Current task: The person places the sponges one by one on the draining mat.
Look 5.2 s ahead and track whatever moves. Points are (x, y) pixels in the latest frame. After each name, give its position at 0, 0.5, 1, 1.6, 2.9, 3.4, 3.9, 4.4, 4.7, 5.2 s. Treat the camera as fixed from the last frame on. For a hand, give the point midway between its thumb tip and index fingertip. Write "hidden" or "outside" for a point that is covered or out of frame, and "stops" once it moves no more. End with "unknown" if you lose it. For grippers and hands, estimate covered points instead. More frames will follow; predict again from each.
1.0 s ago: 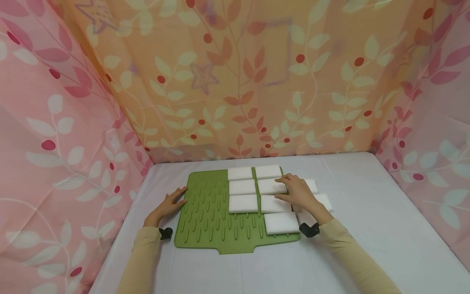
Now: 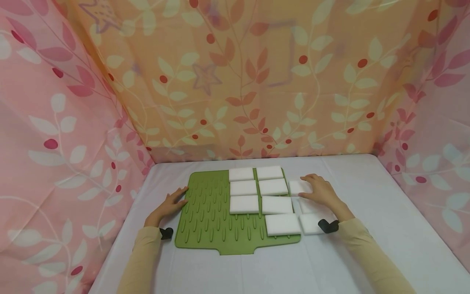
white rectangular sponge: (303, 187) (302, 187) (302, 187) (304, 184) (286, 186) (274, 191) (262, 201) (255, 210) (252, 213) (245, 223)
right hand: (300, 187) (301, 188) (301, 188) (303, 185) (284, 186) (272, 193) (260, 203) (253, 211) (248, 214) (241, 224)

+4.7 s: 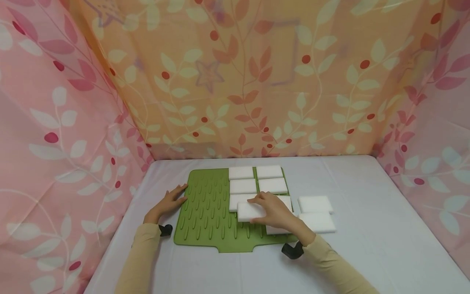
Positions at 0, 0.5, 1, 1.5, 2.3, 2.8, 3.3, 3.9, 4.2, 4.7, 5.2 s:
white rectangular sponge: (252, 212) (245, 221) stops
right hand: (248, 213) (240, 222) (239, 225) (238, 225) (243, 224) (246, 220) (265, 208) (288, 204) (297, 203) (310, 202) (312, 203)

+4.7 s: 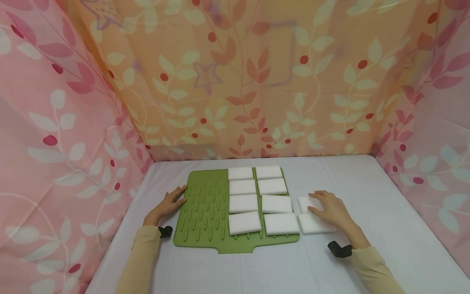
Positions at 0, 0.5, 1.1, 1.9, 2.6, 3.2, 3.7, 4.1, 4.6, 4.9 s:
white rectangular sponge: (311, 203) (311, 203) (311, 203) (312, 203) (310, 196) (306, 191) (309, 192) (310, 191) (302, 186) (293, 183)
right hand: (310, 202) (312, 203) (311, 203) (311, 204) (308, 197) (305, 192) (307, 194) (309, 192) (303, 187) (295, 184)

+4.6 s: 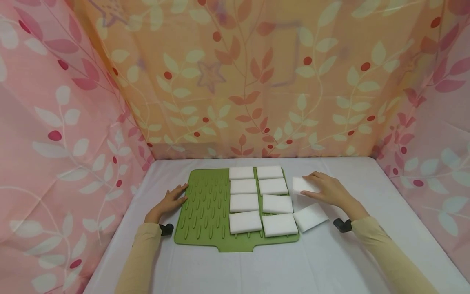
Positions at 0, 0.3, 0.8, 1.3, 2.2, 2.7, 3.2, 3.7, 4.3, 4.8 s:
white rectangular sponge: (306, 185) (298, 181) (280, 184) (263, 183) (246, 185) (235, 186) (227, 189) (220, 190) (215, 191) (213, 194)
right hand: (304, 187) (296, 185) (278, 187) (261, 187) (243, 187) (231, 187) (222, 191) (216, 190) (211, 191) (208, 192)

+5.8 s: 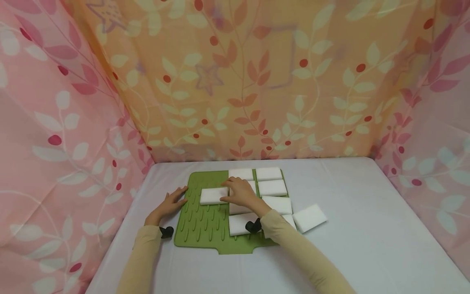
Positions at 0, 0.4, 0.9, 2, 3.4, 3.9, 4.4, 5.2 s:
white rectangular sponge: (310, 218) (310, 218) (310, 218) (310, 218) (314, 214) (310, 209) (293, 204) (267, 202)
right hand: (219, 193) (234, 191) (254, 188) (293, 206) (319, 213) (315, 209) (300, 207) (273, 204)

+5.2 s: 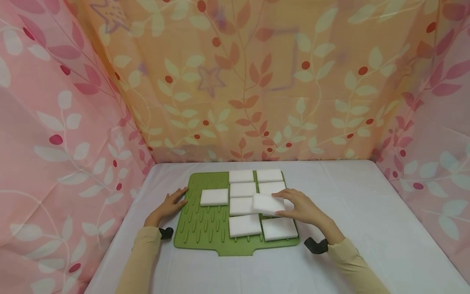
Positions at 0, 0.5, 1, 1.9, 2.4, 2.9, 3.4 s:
white rectangular sponge: (269, 205) (255, 206) (244, 206) (218, 210) (210, 212) (211, 215) (212, 216)
right hand: (273, 207) (259, 207) (247, 207) (220, 211) (212, 214) stops

